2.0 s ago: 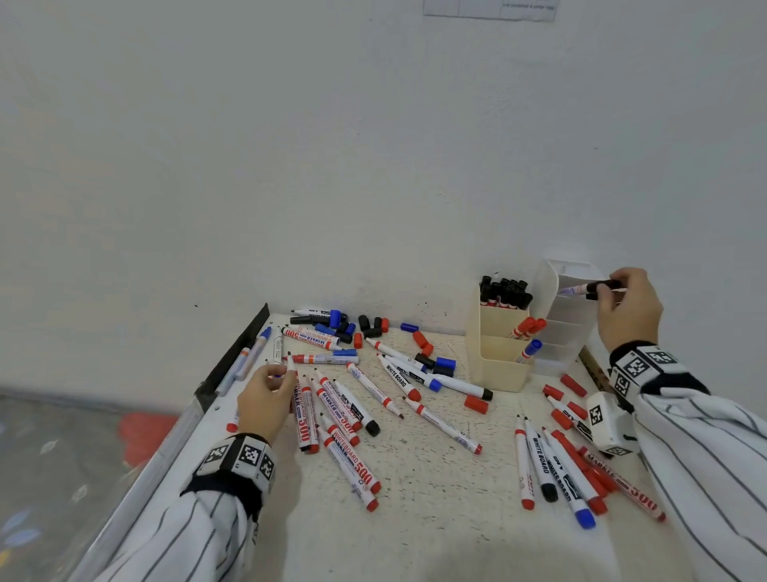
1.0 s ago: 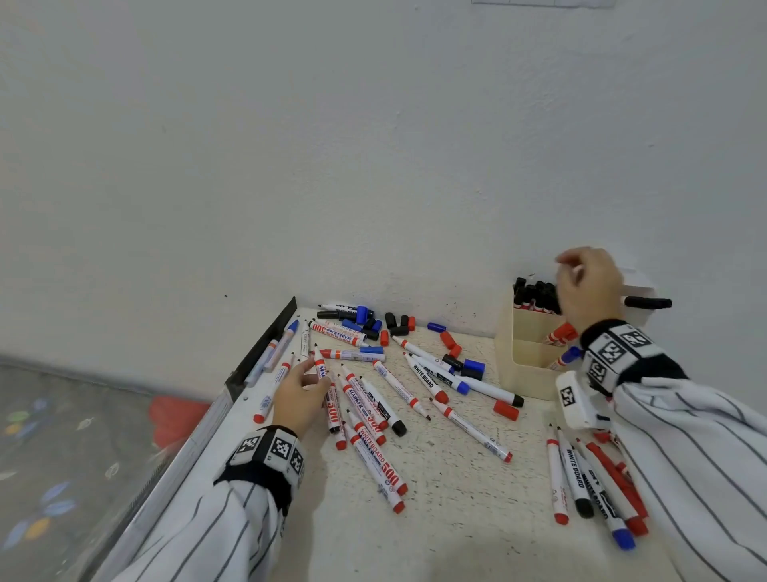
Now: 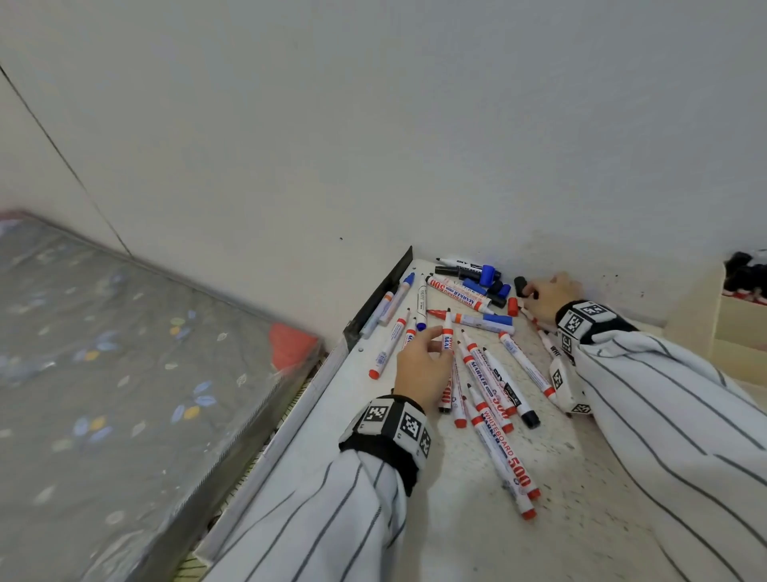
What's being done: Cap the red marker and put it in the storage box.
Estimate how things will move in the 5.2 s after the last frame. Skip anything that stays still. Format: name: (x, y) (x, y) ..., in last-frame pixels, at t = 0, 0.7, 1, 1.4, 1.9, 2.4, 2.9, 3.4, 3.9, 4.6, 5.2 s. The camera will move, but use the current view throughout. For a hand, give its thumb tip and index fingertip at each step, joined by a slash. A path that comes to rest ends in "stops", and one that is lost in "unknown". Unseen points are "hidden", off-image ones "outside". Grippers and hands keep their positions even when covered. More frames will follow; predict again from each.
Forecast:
white marker with red band: (447, 338) (447, 335) (467, 342) (486, 354) (512, 374) (581, 392) (639, 380) outside outside (755, 269) outside
black marker cap: hidden (517, 282) (496, 310) (527, 335) (552, 359) (609, 385) (665, 371) outside outside outside outside
thick black whiteboard marker: (511, 388) (511, 388) (511, 388) (511, 388) (511, 388) (511, 388) (511, 388) (511, 388) (512, 409) (471, 339) (472, 329)
left hand: (448, 345)/(442, 323) (450, 337)/(445, 320) (471, 351)/(467, 327) (484, 359)/(490, 343) (512, 392)/(527, 354) (593, 384)/(572, 400) (634, 369)/(640, 404) (543, 385)/(539, 377) (537, 376)/(535, 372) (484, 328)/(474, 300) (484, 327)/(477, 294)
right hand: (524, 298)/(524, 290) (517, 281)/(513, 276) (498, 314)/(487, 303) (528, 337)/(515, 327) (550, 360)/(536, 350) (611, 347)/(627, 397) (651, 341)/(663, 377) outside outside outside outside

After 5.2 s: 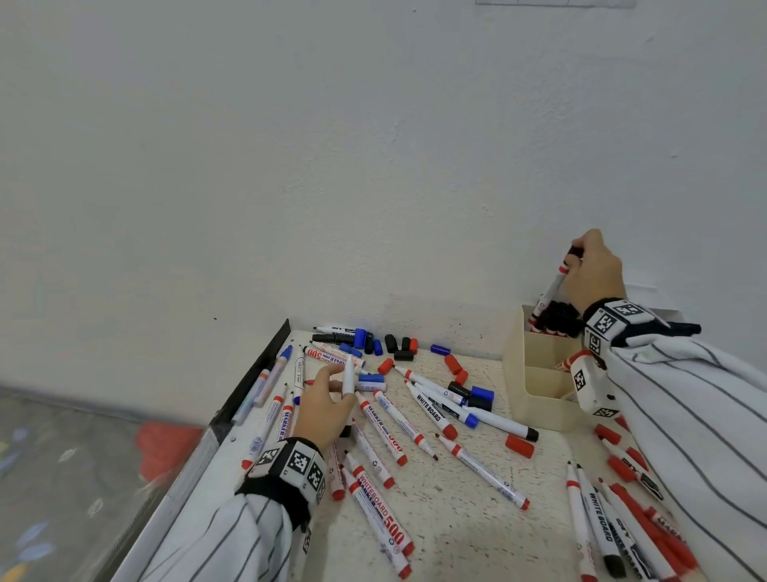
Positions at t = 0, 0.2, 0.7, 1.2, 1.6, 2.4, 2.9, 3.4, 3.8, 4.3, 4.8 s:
white marker with red band: (550, 292) (534, 314) hidden hidden hidden hidden hidden hidden hidden hidden hidden
black marker cap: (574, 254) (545, 295) hidden hidden hidden hidden hidden hidden hidden hidden hidden
thick black whiteboard marker: (348, 394) (351, 395) (352, 398) (354, 397) (353, 396) (353, 396) (356, 397) (356, 384) (360, 386) (354, 398) (383, 410)
wide black marker cap: (479, 403) (479, 403) (479, 403) (479, 403) (479, 403) (479, 403) (479, 403) (473, 395) (477, 397) (483, 399) (466, 363)
left hand: (351, 391)/(343, 360) (352, 391)/(343, 362) (352, 389)/(343, 363) (353, 388)/(347, 363) (351, 387)/(346, 364) (355, 389)/(349, 367) (356, 391)/(350, 369) (356, 383)/(355, 370) (364, 391)/(362, 371) (362, 404)/(362, 382) (390, 421)/(389, 394)
right hand: (579, 255)/(574, 247) (544, 290)/(547, 287) (530, 315)/(536, 321) (530, 316)/(533, 316) (507, 336)/(507, 329) (592, 370)/(603, 378) (543, 344)/(540, 355) (472, 402)/(465, 390) (479, 402)/(483, 403) (481, 413)/(480, 405) (461, 372)/(457, 351)

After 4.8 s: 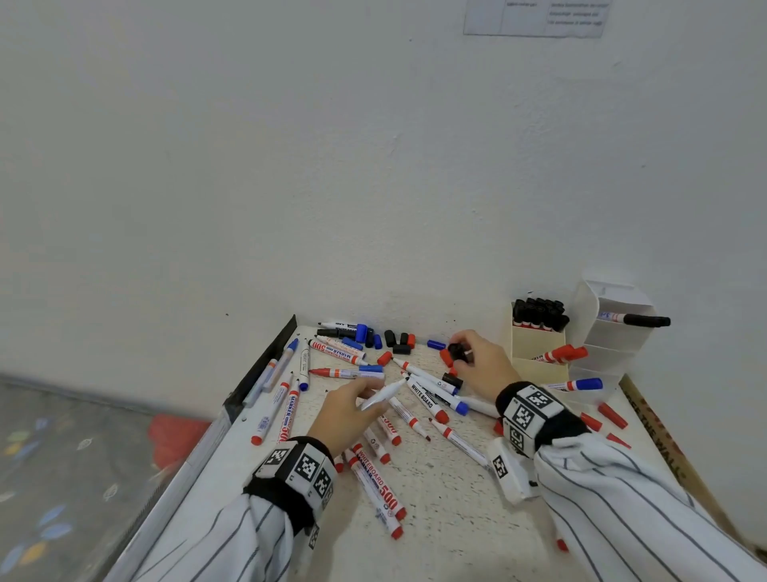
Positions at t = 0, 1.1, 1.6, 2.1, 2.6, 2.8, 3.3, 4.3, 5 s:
thick black whiteboard marker: (381, 396) (455, 421) (459, 425) (449, 435) (457, 452) (467, 457) (484, 461) (515, 387) (636, 347)
wide black marker cap: (457, 352) (491, 405) (489, 413) (474, 426) (479, 450) (481, 460) (495, 458) (544, 369) (657, 346)
slim red marker: (378, 504) (378, 504) (378, 504) (378, 504) (378, 504) (378, 504) (378, 504) (378, 504) (383, 465)
left hand: (386, 400)/(386, 378) (456, 426)/(462, 408) (453, 421)/(462, 413) (448, 432)/(454, 425) (466, 447)/(460, 427) (475, 451)/(470, 477) (496, 458)/(478, 477) (376, 466)/(355, 484) (391, 428)/(384, 452)
right hand: (451, 358)/(448, 340) (488, 400)/(482, 392) (491, 409)/(484, 402) (480, 418)/(475, 420) (467, 410)/(480, 439) (473, 421)/(484, 447) (491, 423)/(498, 451) (532, 364)/(535, 347) (653, 347)/(661, 335)

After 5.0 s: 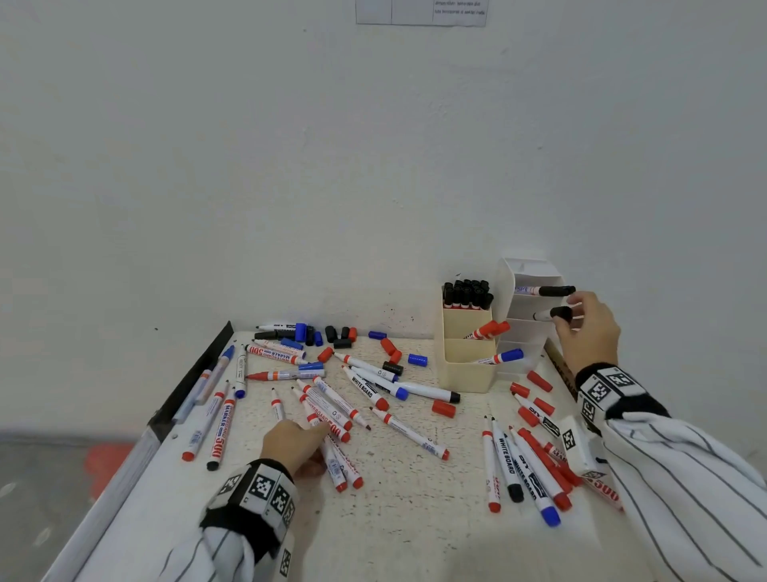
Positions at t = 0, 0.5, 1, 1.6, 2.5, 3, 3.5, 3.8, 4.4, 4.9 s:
thick black whiteboard marker: (543, 316) (527, 316) (528, 316) (529, 314) (522, 315) (530, 316) stops
wide black marker cap: (561, 313) (545, 315) stops
slim red marker: (331, 460) (324, 437) (328, 432) (330, 435) (330, 433) (315, 423) (311, 433) (324, 440) (326, 450) (328, 449)
left hand: (329, 423)/(323, 447) (327, 414)/(328, 426) (330, 412)/(330, 424) (333, 413)/(334, 424) (334, 411)/(335, 419) (319, 403)/(322, 409) (325, 408)/(322, 404) (340, 415)/(343, 417) (344, 418)/(349, 425) (346, 418)/(349, 425)
right hand: (561, 315)/(566, 303) (559, 321)/(553, 304) (551, 321)/(552, 312) (548, 308)/(558, 312) (546, 319)/(551, 310) (556, 323)/(560, 313) (448, 397)/(442, 392) (444, 421)/(431, 408) (544, 474)/(542, 456) (530, 440)/(521, 426)

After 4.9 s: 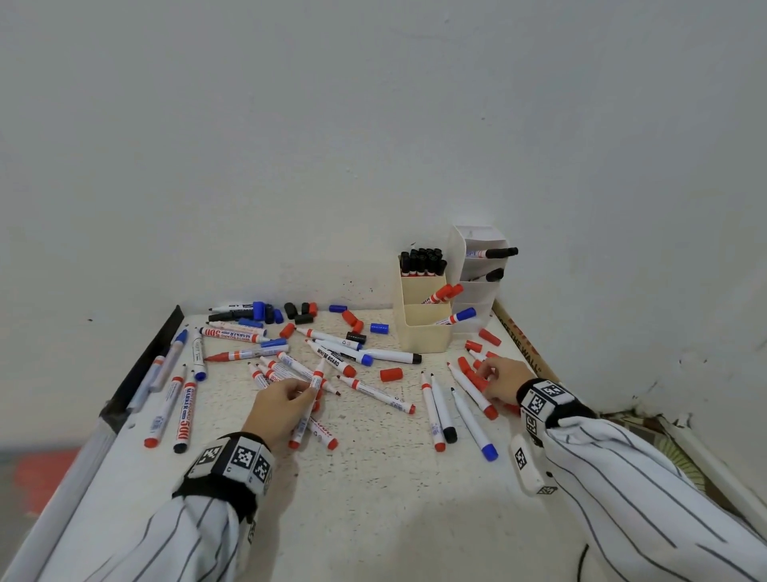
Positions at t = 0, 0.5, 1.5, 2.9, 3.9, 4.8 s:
slim red marker: (307, 408) (365, 390) (427, 399) (432, 292) stops
red marker cap: (483, 368) (440, 371) (453, 385) (447, 288) (440, 289) (440, 289)
slim red marker: (431, 414) (431, 414) (431, 414) (442, 429) (430, 377) (441, 393)
left hand: (317, 385)/(321, 391) (360, 396)/(364, 387) (430, 405)/(426, 386) (446, 407)/(445, 405) (409, 379)/(420, 386) (435, 393)/(433, 383)
right hand: (486, 386)/(477, 375) (440, 374)/(430, 359) (439, 356)/(456, 391) (449, 291)/(441, 286) (472, 360)/(484, 370) (472, 377)/(459, 365)

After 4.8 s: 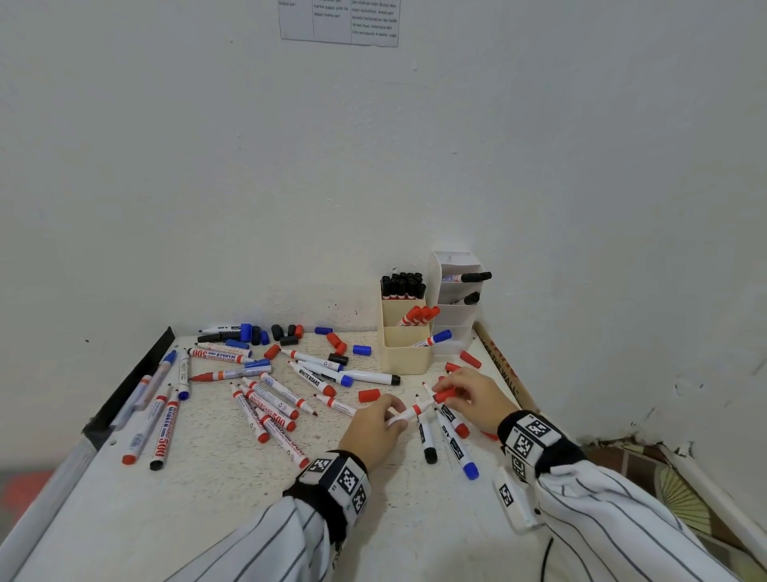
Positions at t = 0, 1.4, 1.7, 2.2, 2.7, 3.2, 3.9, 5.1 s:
slim red marker: (410, 413) (401, 374) (407, 287) (399, 313) stops
red marker cap: (445, 395) (416, 350) (431, 280) (410, 299) (403, 305) stops
slim red marker: (338, 406) (338, 406) (362, 414) (359, 437) (357, 451) (358, 402) (387, 410) (374, 400)
red marker cap: hidden hidden hidden hidden hidden (484, 415) (424, 384) (395, 386)
left hand: (405, 414)/(404, 404) (389, 376)/(397, 398) (362, 412)/(365, 403) (364, 422)/(353, 419) (363, 428)/(351, 422) (359, 422)/(366, 412) (367, 418)/(382, 409) (369, 400)/(374, 404)
right hand: (443, 397)/(431, 386) (411, 342)/(409, 347) (424, 281)/(427, 277) (409, 297)/(409, 292) (446, 319)/(438, 323) (489, 437)/(474, 420) (428, 385)/(419, 373) (394, 364)/(400, 390)

